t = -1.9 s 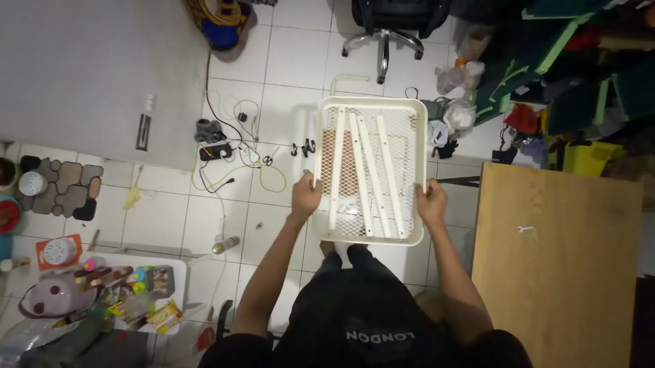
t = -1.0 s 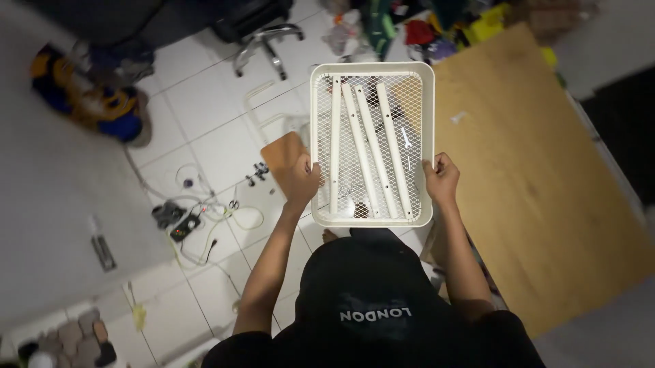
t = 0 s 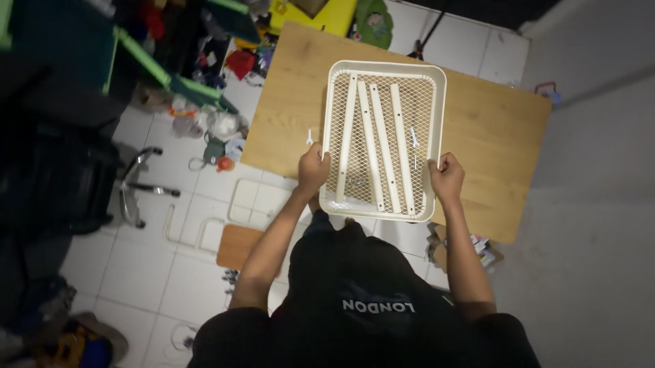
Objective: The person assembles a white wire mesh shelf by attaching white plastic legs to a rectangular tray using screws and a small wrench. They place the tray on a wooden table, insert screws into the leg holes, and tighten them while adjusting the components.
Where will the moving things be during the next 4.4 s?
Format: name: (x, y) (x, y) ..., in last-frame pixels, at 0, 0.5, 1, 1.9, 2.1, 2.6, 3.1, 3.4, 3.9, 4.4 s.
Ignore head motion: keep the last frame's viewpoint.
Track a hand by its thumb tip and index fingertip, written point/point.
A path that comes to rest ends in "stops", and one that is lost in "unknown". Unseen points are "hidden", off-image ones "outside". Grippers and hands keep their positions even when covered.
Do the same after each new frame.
white wire mesh tray: (383, 141) (394, 122) (399, 112) (399, 118) stops
white leg with holes: (347, 138) (347, 138) (347, 138) (347, 138) (347, 138) (368, 119) (358, 127) (351, 123) (366, 129) (373, 127)
white leg with holes: (403, 149) (403, 149) (403, 149) (403, 149) (413, 138) (410, 134) (403, 134) (406, 133) (409, 133) (416, 128)
left hand: (327, 153)/(322, 158) (347, 120)/(346, 121) (358, 114)/(357, 110) (349, 133)/(344, 125) (363, 144)/(363, 132) (368, 141)/(367, 120) (367, 142)/(362, 135) (359, 148)/(354, 139) (367, 152)/(363, 141) (374, 150)/(370, 140)
right hand: (431, 161)/(439, 169) (429, 144)/(439, 149) (435, 121)/(443, 126) (414, 144)/(421, 139) (403, 153)/(409, 150) (409, 161)/(413, 157) (408, 157)/(411, 151) (400, 149)/(401, 146) (403, 155)/(410, 148) (379, 157)/(389, 153)

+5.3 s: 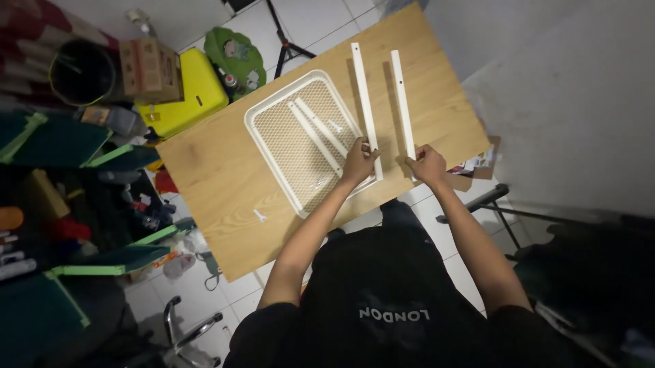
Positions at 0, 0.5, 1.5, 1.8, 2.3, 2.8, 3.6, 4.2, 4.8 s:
white leg with holes: (366, 110) (396, 102) (415, 93) stops
white leg with holes: (319, 145) (319, 145) (319, 145) (319, 145) (318, 149) (315, 148) (359, 101) (389, 103) (393, 101)
white leg with holes: (405, 116) (440, 94) (429, 83) stops
white leg with holes: (331, 136) (331, 136) (331, 136) (331, 136) (325, 144) (328, 142) (389, 89) (410, 97) (406, 99)
left hand: (377, 153)/(369, 142) (404, 131)/(395, 125) (404, 129)/(401, 129) (347, 158)/(343, 155) (329, 168)/(315, 161) (330, 165)/(317, 163) (376, 123)/(363, 119) (403, 123)/(390, 119) (403, 127)/(390, 121)
right hand: (406, 159)/(418, 157) (437, 130)/(448, 127) (425, 117)/(433, 107) (375, 143)/(377, 135) (335, 167)/(340, 153) (341, 170)/(346, 154) (392, 128)/(402, 113) (423, 126)/(431, 114) (420, 127)/(427, 112)

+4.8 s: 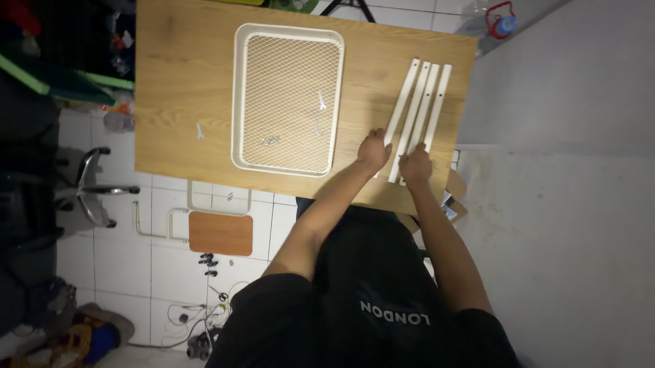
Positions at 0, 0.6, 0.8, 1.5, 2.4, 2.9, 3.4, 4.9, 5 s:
bunch of silver screws: (267, 141) (267, 141) (264, 138) (254, 126) (258, 140) (303, 115) (369, 122) (377, 117) (380, 118)
bunch of silver screws: (275, 139) (275, 139) hidden hidden (273, 136) (335, 122) (393, 123) (392, 107) (392, 104)
left hand: (389, 147)/(382, 134) (317, 128)/(311, 124) (299, 125)/(298, 114) (264, 130)/(265, 119) (262, 143)/(262, 137) (309, 119)/(309, 112) (368, 124)/(370, 120) (376, 115)/(379, 107) (367, 112)/(369, 103)
right hand: (404, 156)/(419, 147) (330, 129)/(335, 124) (337, 136)/(347, 124) (318, 130)/(324, 115) (277, 144)/(278, 140) (334, 125)/(337, 120) (388, 124)/(394, 123) (395, 110)/(394, 103) (394, 110)/(394, 102)

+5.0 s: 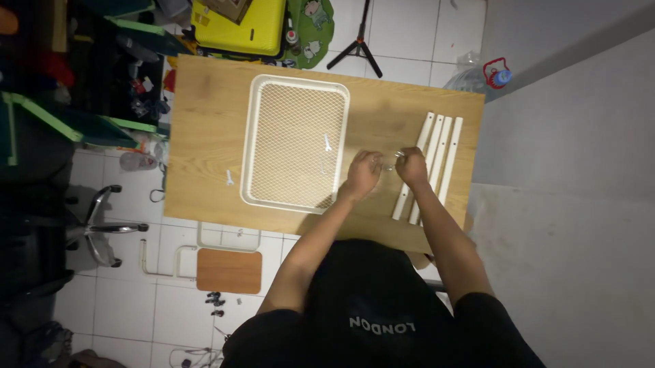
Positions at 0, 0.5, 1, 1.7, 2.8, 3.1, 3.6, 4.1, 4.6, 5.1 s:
white wire mesh tray: (296, 144) (296, 144) (296, 144) (296, 144) (296, 144) (296, 144) (296, 144) (296, 144) (286, 150) (286, 162)
small silver wrench: (327, 142) (327, 142) (330, 144) (328, 145) (326, 149) (360, 159) (376, 185) (366, 185) (374, 187) (374, 187)
small metal hex key: (323, 172) (321, 169) (319, 166) (311, 163) (310, 167) (331, 170) (363, 186) (355, 183) (367, 195) (367, 195)
left hand: (378, 165)/(380, 157) (327, 168)/(320, 164) (333, 170)/(327, 174) (320, 172)/(317, 163) (312, 177)/(310, 176) (337, 167)/(334, 165) (367, 189)/(367, 189) (354, 180)/(353, 179) (256, 190)/(252, 180) (229, 187)/(221, 172)
right hand: (401, 159)/(401, 151) (335, 150)/(336, 147) (332, 158)/(332, 154) (326, 159)/(329, 156) (326, 156)/(329, 151) (356, 162)/(360, 163) (379, 188)/(378, 188) (362, 182)/(363, 180) (327, 183)/(338, 176) (318, 205)/(329, 204)

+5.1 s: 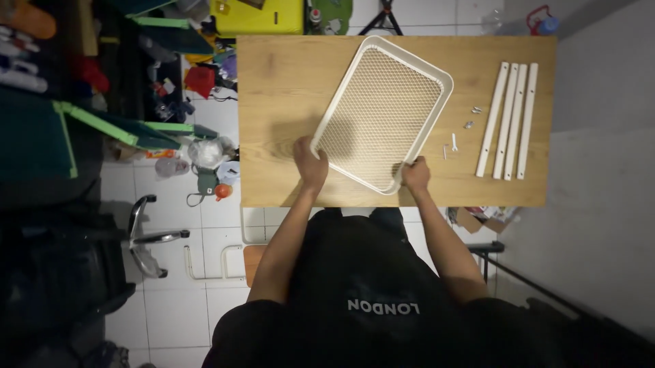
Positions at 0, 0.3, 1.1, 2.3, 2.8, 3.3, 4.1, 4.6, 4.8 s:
white wire mesh tray: (382, 116) (367, 114) (384, 113) (384, 113) (384, 113) (379, 116) (388, 109) (392, 104) (392, 105)
white leg with holes: (492, 120) (492, 120) (492, 120) (495, 108) (499, 86) (491, 93) (466, 91) (441, 88) (424, 98)
left hand: (320, 152)/(312, 137) (320, 160)/(304, 143) (361, 146)/(362, 124) (467, 149)/(473, 142) (474, 141)/(472, 131) (438, 156)/(425, 136) (441, 152)/(440, 138) (445, 146)/(439, 141) (446, 145)/(439, 141)
right hand: (402, 163)/(411, 162) (364, 167)/(364, 175) (446, 160)/(443, 161) (470, 154)/(478, 155) (472, 149)/(476, 141) (466, 150)/(466, 147) (451, 151)/(458, 138) (449, 148)/(452, 134) (449, 148)/(449, 135)

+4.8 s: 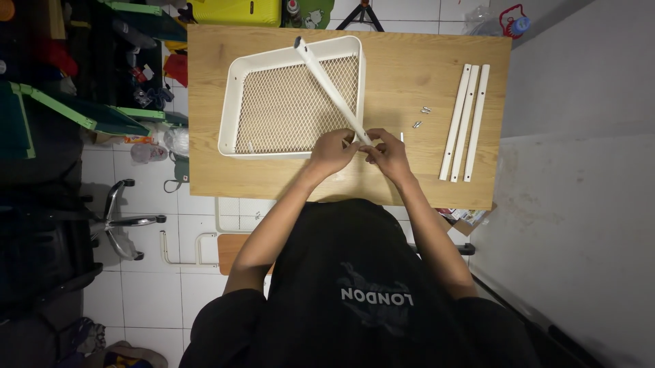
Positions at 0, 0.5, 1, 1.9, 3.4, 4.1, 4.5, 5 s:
white leg with holes: (335, 95) (382, 89) (372, 109) (371, 115) stops
single silver screw: hidden hidden hidden hidden (412, 124) (370, 99) (353, 102) (358, 111)
left hand: (358, 144)/(355, 140) (361, 148)/(358, 142) (356, 157)/(355, 151) (364, 154)/(368, 145) (406, 129)/(406, 115) (367, 102)/(365, 95) (345, 100)/(343, 104) (353, 107)/(350, 109)
right hand: (363, 148)/(365, 134) (374, 147)/(375, 142) (366, 156)/(373, 154) (365, 161)/(373, 159) (419, 130)/(418, 129) (380, 94)/(378, 104) (366, 95)/(356, 102) (363, 120)/(365, 102)

